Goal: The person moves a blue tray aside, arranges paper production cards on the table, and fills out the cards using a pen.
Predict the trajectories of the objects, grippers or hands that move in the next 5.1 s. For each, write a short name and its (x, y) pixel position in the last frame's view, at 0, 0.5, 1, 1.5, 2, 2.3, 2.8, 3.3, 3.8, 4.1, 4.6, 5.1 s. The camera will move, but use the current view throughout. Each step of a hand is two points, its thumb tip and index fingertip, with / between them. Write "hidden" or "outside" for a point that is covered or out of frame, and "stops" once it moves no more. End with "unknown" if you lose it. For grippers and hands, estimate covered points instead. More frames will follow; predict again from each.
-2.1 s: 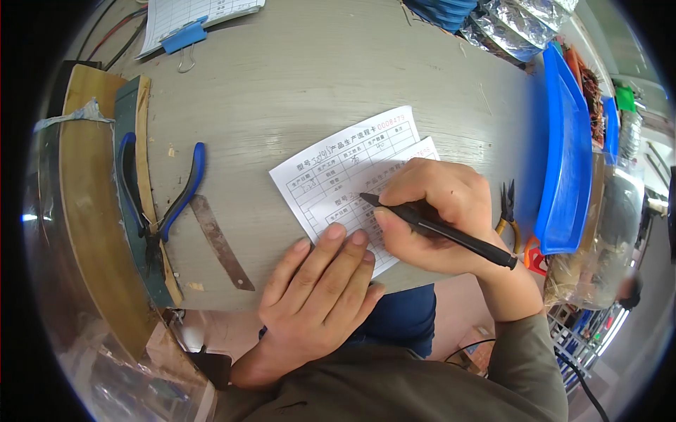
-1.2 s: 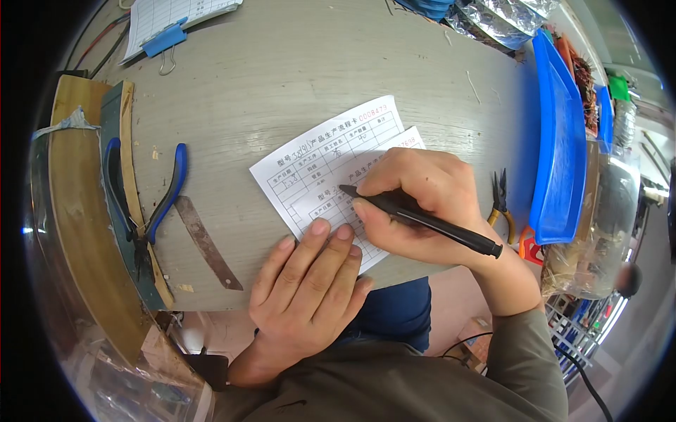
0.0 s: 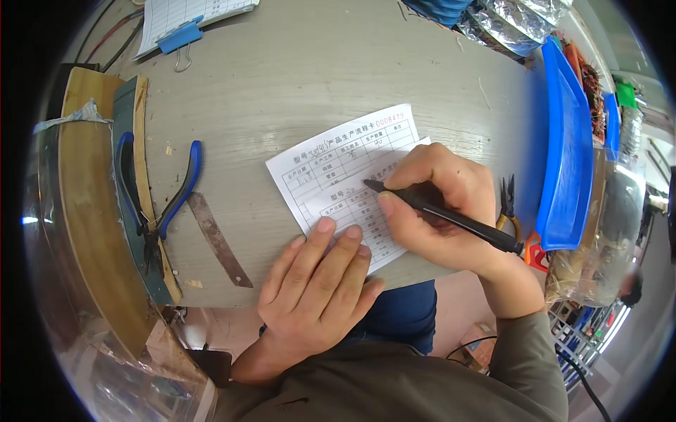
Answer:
black pen: (444, 214) (442, 218) (435, 224) (435, 224) (435, 222) (434, 223) (436, 222) (437, 222) (438, 221) (436, 222) (439, 221) (474, 213)
right hand: (383, 202)/(400, 191) (381, 207)/(395, 198) (375, 210)/(393, 201) (378, 209)/(393, 201) (377, 207)/(393, 199) (375, 209)/(390, 202) (377, 209)/(392, 201) (378, 207)/(393, 199) (378, 206)/(393, 198) (378, 205)/(393, 199) (380, 205)/(394, 200) (415, 200)/(429, 182)

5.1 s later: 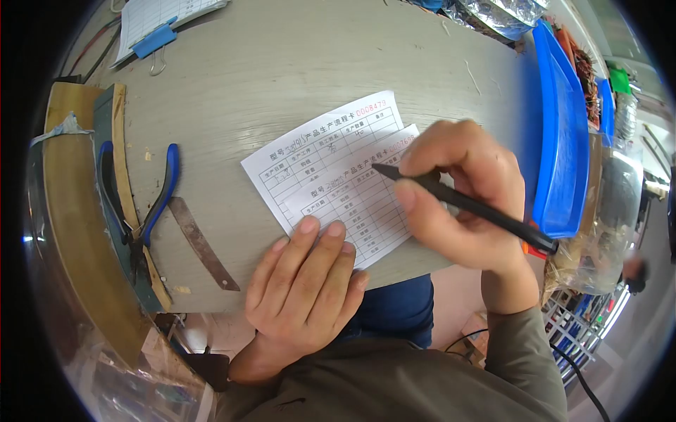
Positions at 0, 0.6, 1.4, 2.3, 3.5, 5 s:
black pen: (465, 205) (430, 284) (414, 281) (394, 271) (400, 272) (399, 266)
paper production card numbered 0007698: (359, 204) (362, 222) (356, 218) (349, 220) stops
left hand: (361, 271)/(341, 247) (340, 288)/(334, 267) (336, 288)/(321, 268) stops
right hand: (400, 193)/(414, 173) (379, 267)/(390, 254) (359, 259)/(363, 253) (337, 250)/(344, 248) (340, 249)/(348, 251) (342, 248)/(348, 245)

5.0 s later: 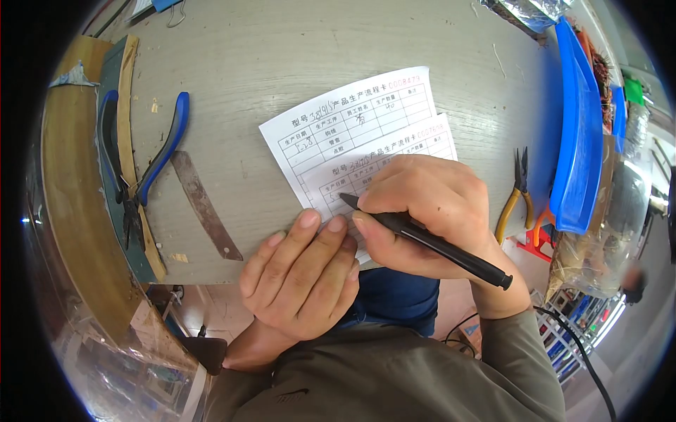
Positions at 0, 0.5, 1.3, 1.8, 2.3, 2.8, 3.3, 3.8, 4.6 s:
black pen: (426, 238) (430, 239) (427, 237) (452, 244) (474, 233) (461, 223) (456, 225) stops
left hand: (347, 263)/(336, 244) (347, 263)/(335, 242) (346, 263)/(335, 243) (355, 266)/(342, 246) (358, 264)/(350, 244) stops
right hand: (363, 216)/(372, 211) (366, 213)/(375, 211) (364, 213)/(374, 209) (391, 231)/(404, 213) (411, 212)/(426, 199) (400, 202)/(418, 192) (395, 200)/(415, 194) (390, 204)/(409, 192) (394, 200)/(412, 190)

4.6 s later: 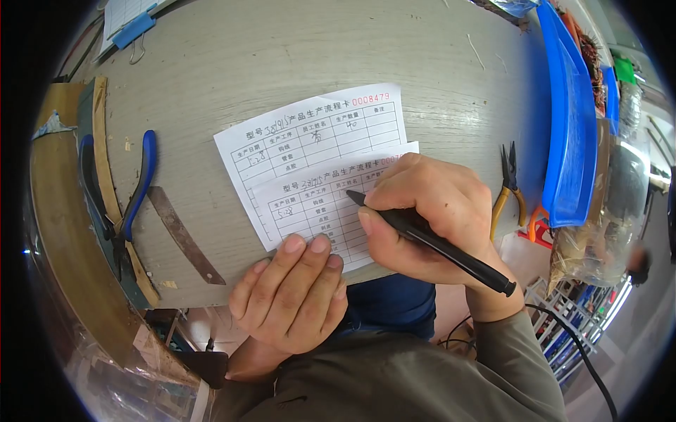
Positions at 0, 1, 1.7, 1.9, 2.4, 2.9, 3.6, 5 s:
black pen: (431, 239) (428, 242) (428, 243) (428, 243) (429, 244) (429, 244) (445, 240) (436, 242)
paper production card numbered 0008479: (311, 139) (311, 139) (311, 139) (311, 139) (311, 139) (311, 139) (311, 139) (294, 150)
paper production card numbered 0007698: (338, 212) (338, 213) (338, 214) (338, 213) (338, 214) (338, 214) (338, 213) (324, 215)
right hand: (365, 216)/(379, 207) (364, 217)/(379, 212) (364, 217)/(380, 212) (363, 217)/(375, 213) (365, 218)/(378, 214) (367, 216)/(384, 214) (382, 213)/(398, 204) (372, 217)/(388, 209)

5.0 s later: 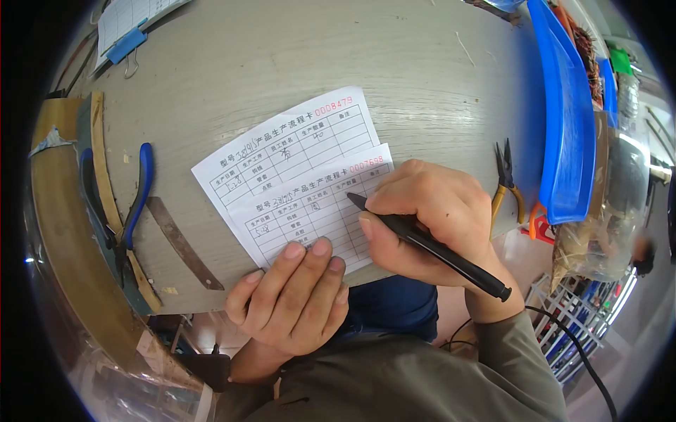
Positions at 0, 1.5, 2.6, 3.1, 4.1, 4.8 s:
black pen: (429, 244) (437, 240) (452, 242) (455, 232) (434, 222) (436, 197)
paper production card numbered 0007698: (319, 219) (319, 220) (312, 227) (321, 228) (318, 236) (318, 236)
left hand: (338, 288)/(326, 262) (339, 287)/(328, 262) (360, 277)/(346, 253) (362, 271)/(359, 251) (345, 366)/(341, 328) outside
right hand: (364, 221)/(378, 212) (369, 220)/(385, 210) (391, 221)/(404, 208) (399, 221)/(415, 212) (422, 237)/(430, 227) (398, 224)/(395, 198)

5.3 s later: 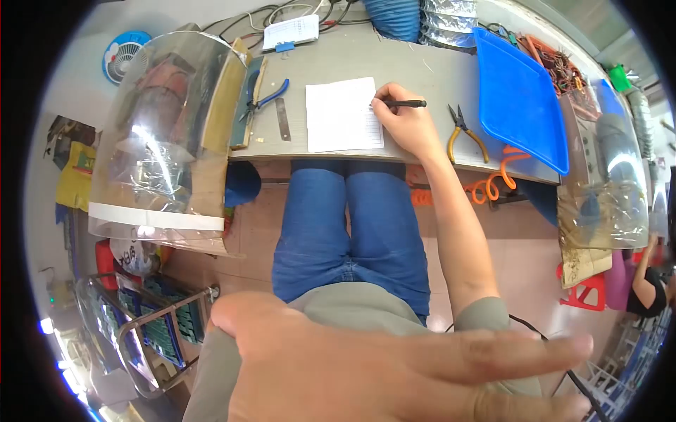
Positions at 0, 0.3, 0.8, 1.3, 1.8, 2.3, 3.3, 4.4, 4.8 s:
black pen: (399, 103) (399, 104) (407, 101) (406, 104) (405, 106) (404, 108) (406, 116) stops
left hand: outside/(490, 384) (152, 412)/(289, 349) (303, 256)/(301, 193) (310, 234)/(317, 189) (321, 219)/(311, 184) (328, 223)/(316, 196) (367, 157)/(360, 131) (371, 151)/(361, 133) unknown
right hand: (374, 101)/(377, 99) (373, 103)/(376, 100) (380, 100)/(383, 97) (378, 102)/(380, 100) (378, 104)/(381, 101) (378, 103)/(383, 102) (384, 114)/(385, 104) stops

